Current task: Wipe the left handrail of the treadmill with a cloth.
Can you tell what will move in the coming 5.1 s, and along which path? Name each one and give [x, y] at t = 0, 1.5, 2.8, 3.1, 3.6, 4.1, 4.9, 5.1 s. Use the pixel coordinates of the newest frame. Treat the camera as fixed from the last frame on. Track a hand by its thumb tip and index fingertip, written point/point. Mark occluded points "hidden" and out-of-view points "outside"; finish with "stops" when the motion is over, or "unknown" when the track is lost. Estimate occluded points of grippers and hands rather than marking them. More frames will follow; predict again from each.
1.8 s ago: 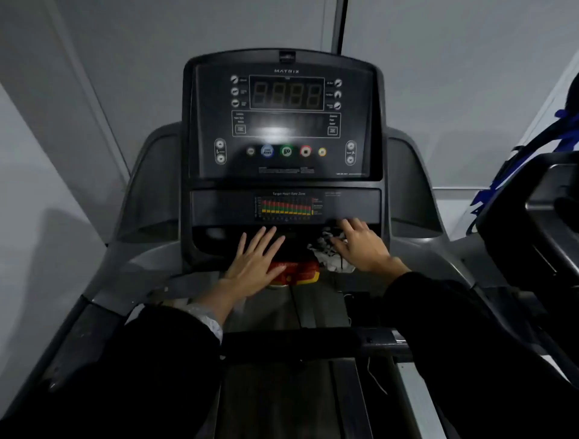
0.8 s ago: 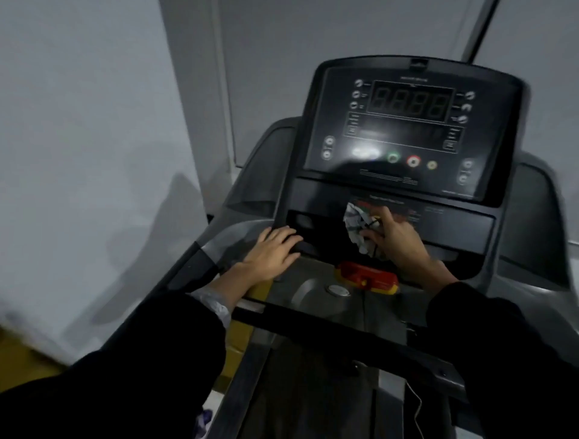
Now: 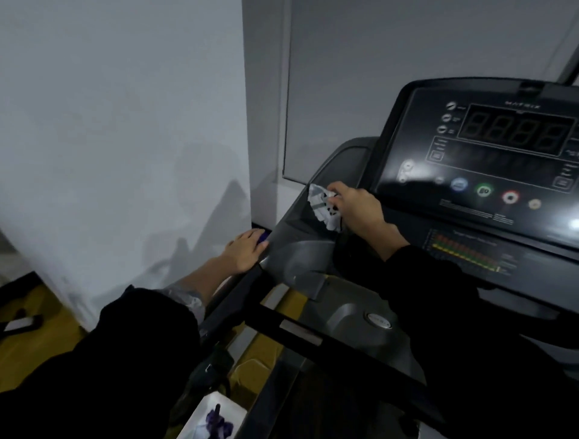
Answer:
white cloth with dark stripes: [325, 207] [304, 249] [308, 234] [307, 234] [305, 234] [308, 240] [308, 239] [306, 232]
left hand: [265, 241]/[261, 230] [279, 249]/[274, 232] stops
right hand: [329, 195]/[331, 187] [296, 239]/[303, 228] [287, 222]/[315, 218] [289, 219]/[308, 218] [290, 219]/[302, 223] [300, 233]/[314, 227] [294, 234]/[306, 226] [301, 221]/[310, 226]

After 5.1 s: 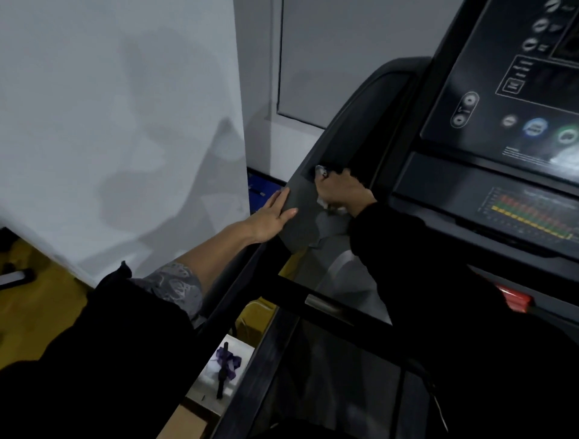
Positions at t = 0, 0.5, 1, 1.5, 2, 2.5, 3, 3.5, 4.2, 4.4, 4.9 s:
white cloth with dark stripes: [326, 187] [325, 190] [326, 191] [319, 201] [360, 115] [359, 99] [367, 80] [326, 149] [322, 192] [324, 181] [321, 192]
right hand: [322, 174]/[330, 178] [316, 178]/[334, 174] [321, 181]/[325, 173] [315, 192]/[309, 177] [377, 126]/[388, 95] [336, 106]/[360, 88] [334, 101]/[378, 77] [312, 155]/[337, 145] [320, 182]/[327, 186] [312, 175]/[319, 178] [317, 183]/[318, 182]

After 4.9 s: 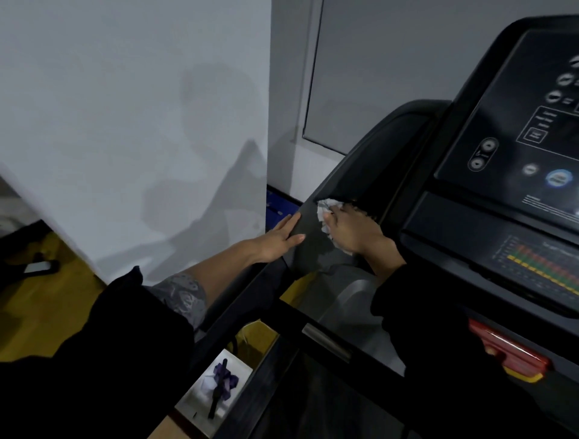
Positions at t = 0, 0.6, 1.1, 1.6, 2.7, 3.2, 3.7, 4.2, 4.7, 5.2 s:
white cloth with dark stripes: [331, 220] [334, 210] [336, 226] [336, 224] [335, 205] [329, 213] [341, 226] [342, 238] [344, 231] [343, 204]
right hand: [328, 212]/[330, 209] [331, 208]/[330, 203] [329, 224]/[334, 209] [329, 233]/[332, 225] [333, 198]/[342, 199] [313, 213]/[313, 195] [323, 234]/[327, 208] [323, 263]/[332, 235] [322, 259]/[329, 235] [322, 199]/[339, 195]

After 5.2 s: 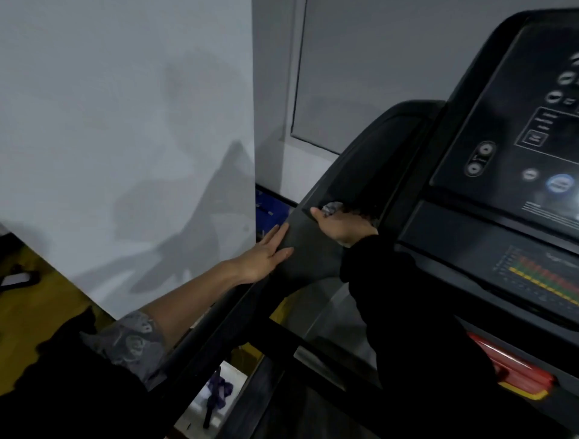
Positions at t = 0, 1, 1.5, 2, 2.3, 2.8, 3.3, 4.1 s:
white cloth with dark stripes: [335, 212] [327, 238] [321, 244] [290, 241] [298, 235] [300, 236] [306, 236] [328, 242]
left hand: [292, 249]/[286, 223] [277, 269]/[268, 239] [266, 276]/[261, 248] [266, 276]/[255, 250] [237, 287]/[232, 266] [140, 386]/[140, 349] [175, 380]/[162, 341] [174, 380]/[170, 353]
right hand: [311, 208]/[330, 201] [315, 261]/[312, 236] [315, 255]/[310, 235] [263, 247]/[263, 240] [271, 242]/[272, 241] [274, 239]/[271, 232] [279, 241]/[277, 234] [302, 244]/[308, 220]

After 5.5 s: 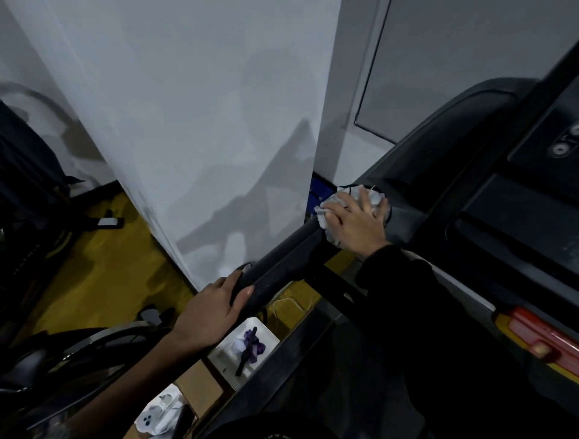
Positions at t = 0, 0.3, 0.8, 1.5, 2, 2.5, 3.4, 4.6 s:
white cloth with dark stripes: [351, 211] [369, 200] [310, 238] [297, 249] [379, 207] [299, 248] [286, 270] [273, 270]
left hand: [250, 285]/[246, 265] [251, 283]/[245, 263] [250, 286]/[247, 263] [247, 283]/[247, 267] [245, 287]/[243, 269] [261, 250]/[246, 228] [313, 259]/[301, 226] [296, 266]/[293, 230]
right hand: [326, 211]/[321, 207] [346, 195]/[341, 191] [286, 234]/[282, 236] [274, 252]/[272, 244] [358, 203]/[358, 189] [284, 239]/[279, 224] [349, 211]/[344, 193] [340, 213]/[340, 197]

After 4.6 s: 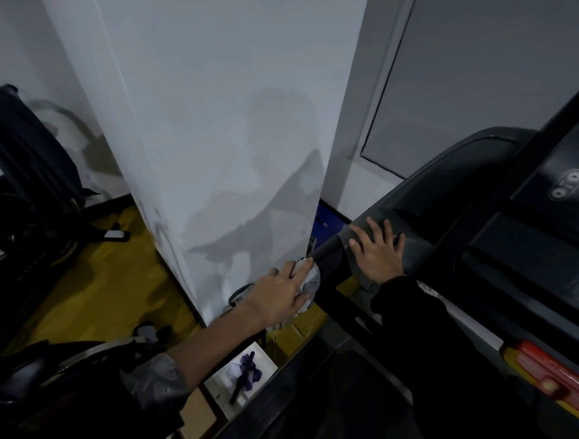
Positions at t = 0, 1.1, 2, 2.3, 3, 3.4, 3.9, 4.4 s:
white cloth with dark stripes: [288, 290] [265, 305] [198, 359] [180, 370] [155, 394] [151, 392] [176, 375] [217, 345]
left hand: [311, 287]/[308, 252] [283, 312]/[281, 279] [222, 369]/[219, 322] [203, 378]/[188, 336] [173, 408]/[162, 352] [171, 416]/[166, 352] [193, 392]/[176, 350] [236, 357]/[215, 318]
right hand: [353, 239]/[353, 224] [341, 238]/[331, 233] [320, 244]/[314, 253] [312, 247]/[315, 256] stops

